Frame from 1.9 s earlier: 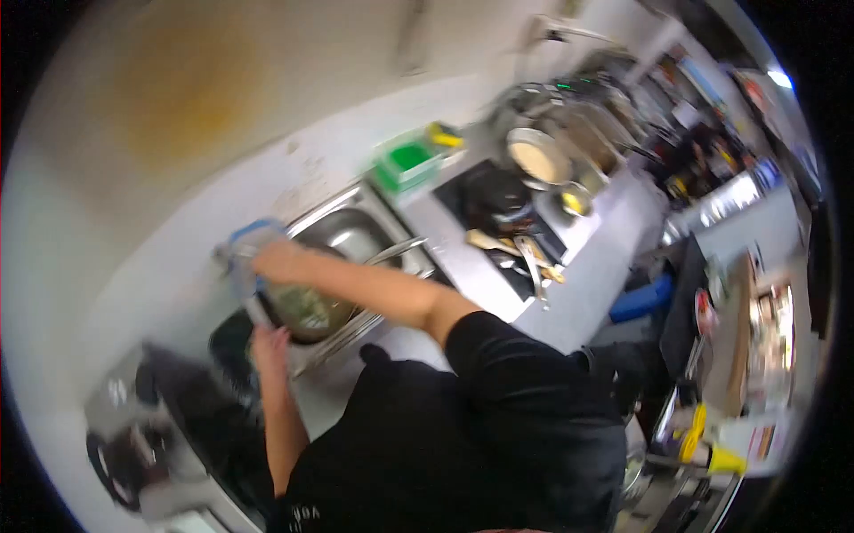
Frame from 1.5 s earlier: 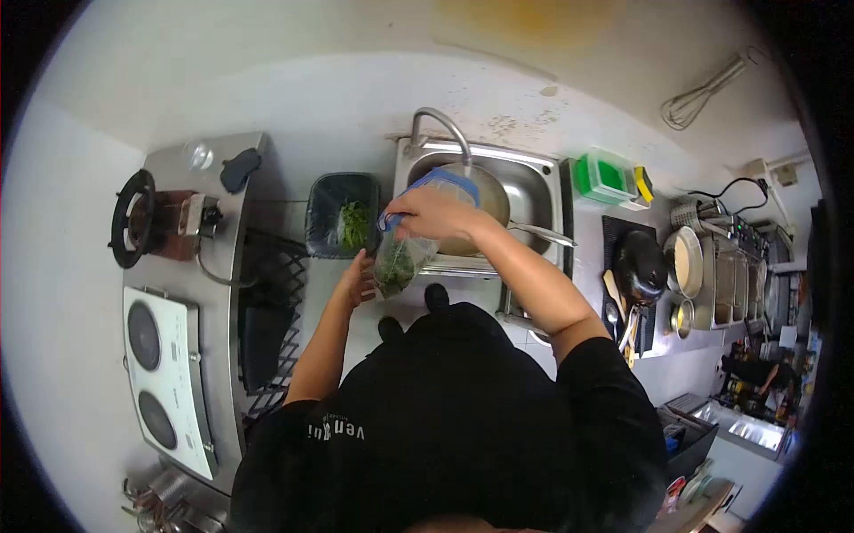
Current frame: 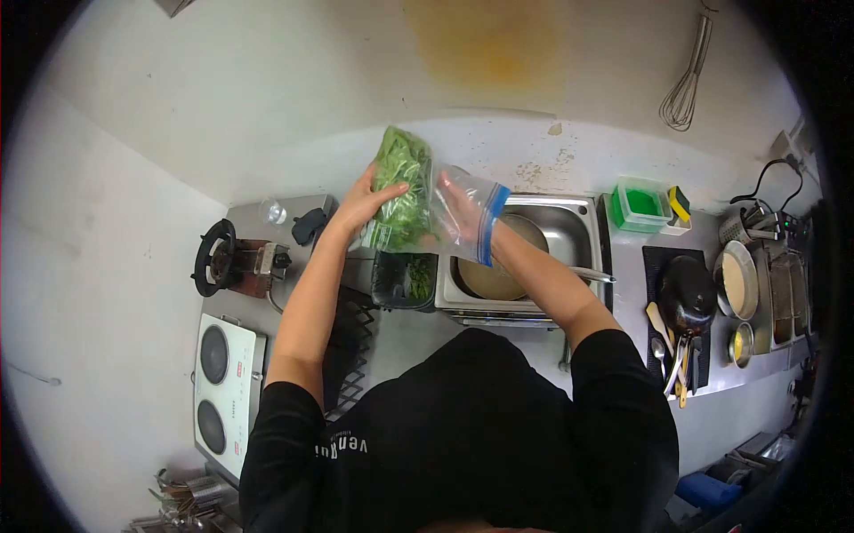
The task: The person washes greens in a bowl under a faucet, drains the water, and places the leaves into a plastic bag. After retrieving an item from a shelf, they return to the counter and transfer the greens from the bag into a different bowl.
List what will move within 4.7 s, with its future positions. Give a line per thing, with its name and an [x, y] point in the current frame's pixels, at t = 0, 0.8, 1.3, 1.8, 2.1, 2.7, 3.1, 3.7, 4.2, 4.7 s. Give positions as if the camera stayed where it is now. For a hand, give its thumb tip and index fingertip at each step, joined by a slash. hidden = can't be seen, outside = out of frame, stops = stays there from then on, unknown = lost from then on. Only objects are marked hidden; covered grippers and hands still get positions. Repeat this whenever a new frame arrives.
clear zip bag of leafy greens: [424, 203] [479, 141] [498, 144] [537, 148] [590, 162] [610, 189] [600, 178] [629, 212] [655, 258] [586, 463]
loose green leaf: hidden hidden [497, 243] [497, 243] [497, 243] [508, 247] [504, 226] hidden hidden [537, 422]
left hand: [408, 184]/[390, 157] [477, 115]/[457, 59] [503, 117]/[494, 61] [519, 117]/[510, 91] [487, 241]/[484, 236] [508, 243]/[506, 239] [503, 228]/[503, 223] [475, 188]/[482, 187] [495, 200]/[500, 202] [576, 391]/[570, 422]
right hand: [441, 172]/[421, 184] [528, 127]/[465, 123] [520, 129]/[478, 120] [571, 129]/[534, 114] [621, 154]/[590, 138] [633, 184]/[616, 173] [619, 168]/[603, 158] [673, 222]/[640, 186] [699, 285]/[662, 228] [593, 431]/[609, 423]

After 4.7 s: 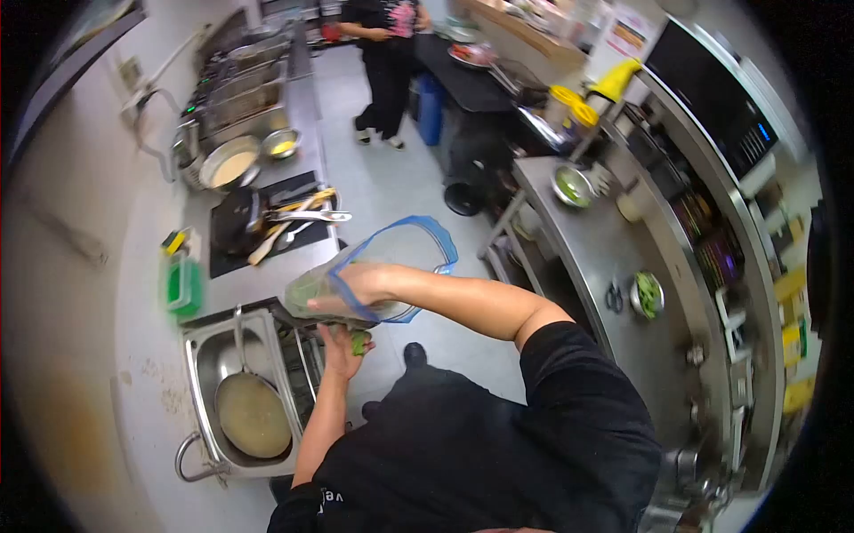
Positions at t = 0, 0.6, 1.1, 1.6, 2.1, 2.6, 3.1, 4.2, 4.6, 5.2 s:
clear zip bag of leafy greens: [367, 277] [603, 229] [622, 244] [620, 237] [620, 237] [620, 237] [620, 237] hidden hidden hidden
steel bowl of leafy greens: [647, 296] [647, 296] [647, 296] [647, 296] [646, 293] [628, 301] [372, 328] [227, 415] [234, 429] [229, 435]
loose green leaf: [358, 342] [574, 270] [644, 219] hidden hidden hidden hidden hidden hidden hidden
left hand: [315, 319]/[353, 308] [578, 245]/[578, 263] [643, 222]/[644, 214] [642, 219]/[644, 215] [533, 238]/[533, 224] [357, 346]/[339, 336] [206, 440]/[195, 457] [228, 415]/[205, 427] [236, 425]/[217, 414] [234, 432]/[212, 428]
right hand: [309, 298]/[317, 277] [588, 225]/[590, 213] [625, 250]/[625, 247] [656, 253]/[653, 250] [657, 306]/[654, 308] [634, 282]/[629, 280] [387, 299]/[379, 294] [226, 394]/[223, 392] [228, 405]/[225, 405] [223, 410]/[219, 410]

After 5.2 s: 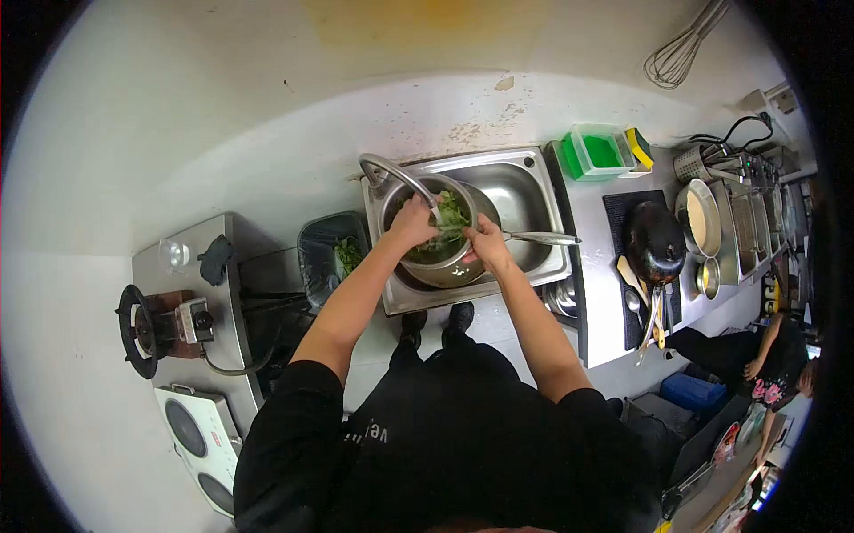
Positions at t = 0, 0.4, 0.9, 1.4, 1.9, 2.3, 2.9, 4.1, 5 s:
steel bowl of leafy greens: [431, 220] [439, 212] [438, 221] [435, 220] [449, 218] [460, 222] [457, 229] [496, 213] [482, 204]
left hand: [435, 227]/[437, 195] [442, 213]/[438, 192] [464, 225]/[453, 197] [442, 231]/[431, 202] [423, 201]/[431, 191] [393, 177]/[396, 178] [389, 153]/[394, 155] [530, 219]/[484, 181] [525, 205]/[503, 180]
right hand: [467, 224]/[465, 213] [471, 220]/[471, 207] [470, 233]/[470, 220] [469, 234]/[471, 217] [480, 231]/[485, 211] [491, 236]/[496, 222] [488, 244]/[491, 229] [533, 235]/[541, 209] [494, 246]/[492, 208]

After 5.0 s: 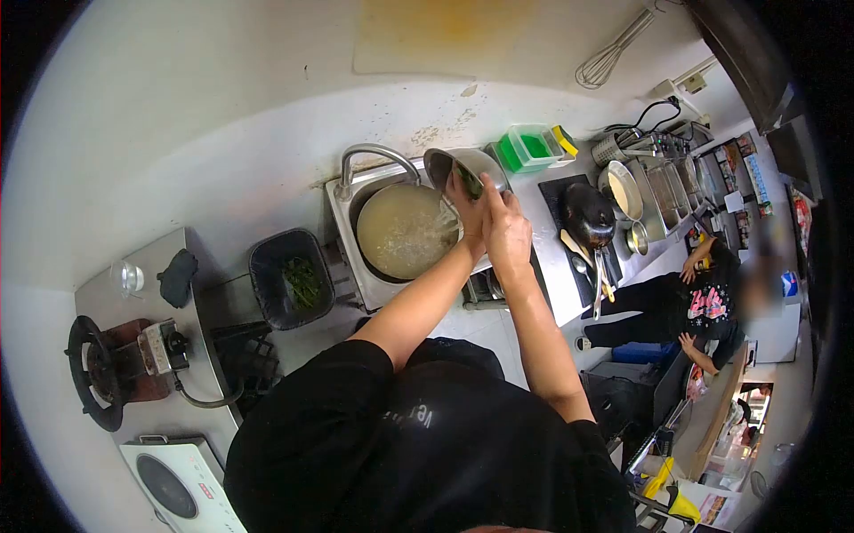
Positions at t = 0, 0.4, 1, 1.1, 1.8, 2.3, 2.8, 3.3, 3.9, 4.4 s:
steel bowl of leafy greens: [467, 181] [460, 183] [462, 227] [461, 225] [424, 210] [420, 204] [417, 205] [424, 204] [418, 207] [421, 216]
left hand: [489, 188]/[469, 169] [491, 188]/[457, 168] [433, 208]/[430, 192] [394, 188]/[381, 171] [412, 214]/[418, 187] [424, 202]/[419, 195] [428, 219]/[435, 191] [418, 213]/[417, 193] [433, 211]/[434, 198] [382, 167]/[380, 166]
right hand: [491, 205]/[488, 175] [484, 217]/[479, 181] [480, 247]/[485, 236] [480, 246]/[484, 234] [447, 221]/[448, 210] [448, 214]/[446, 200] [444, 217]/[445, 201] [451, 216]/[451, 200] [449, 221]/[449, 207] [446, 228]/[445, 215]

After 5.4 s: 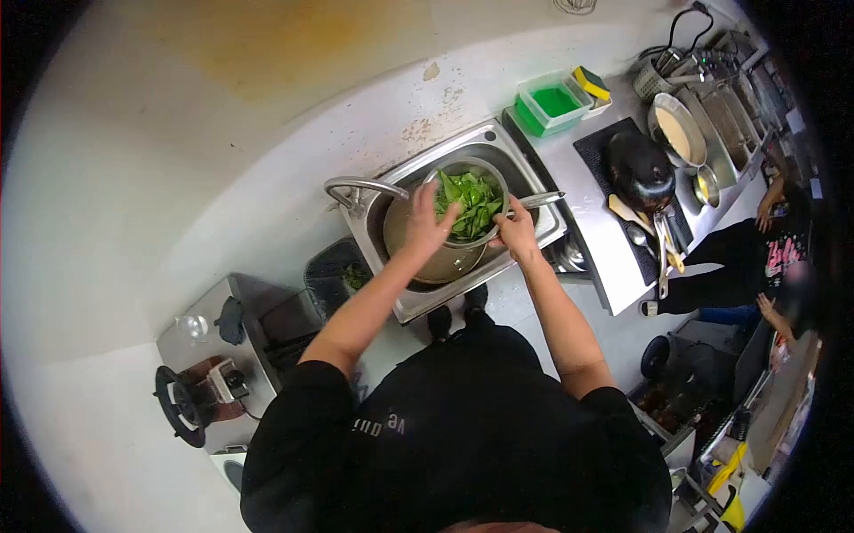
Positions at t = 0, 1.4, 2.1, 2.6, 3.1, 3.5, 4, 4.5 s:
steel bowl of leafy greens: [464, 201] [412, 202] [434, 214] [461, 221] [532, 280] [596, 443] outside outside
right hand: [496, 213]/[503, 191] [431, 226]/[415, 195] [454, 244]/[424, 205] [458, 255]/[440, 219] [554, 318]/[577, 293] [587, 467]/[600, 456] outside outside

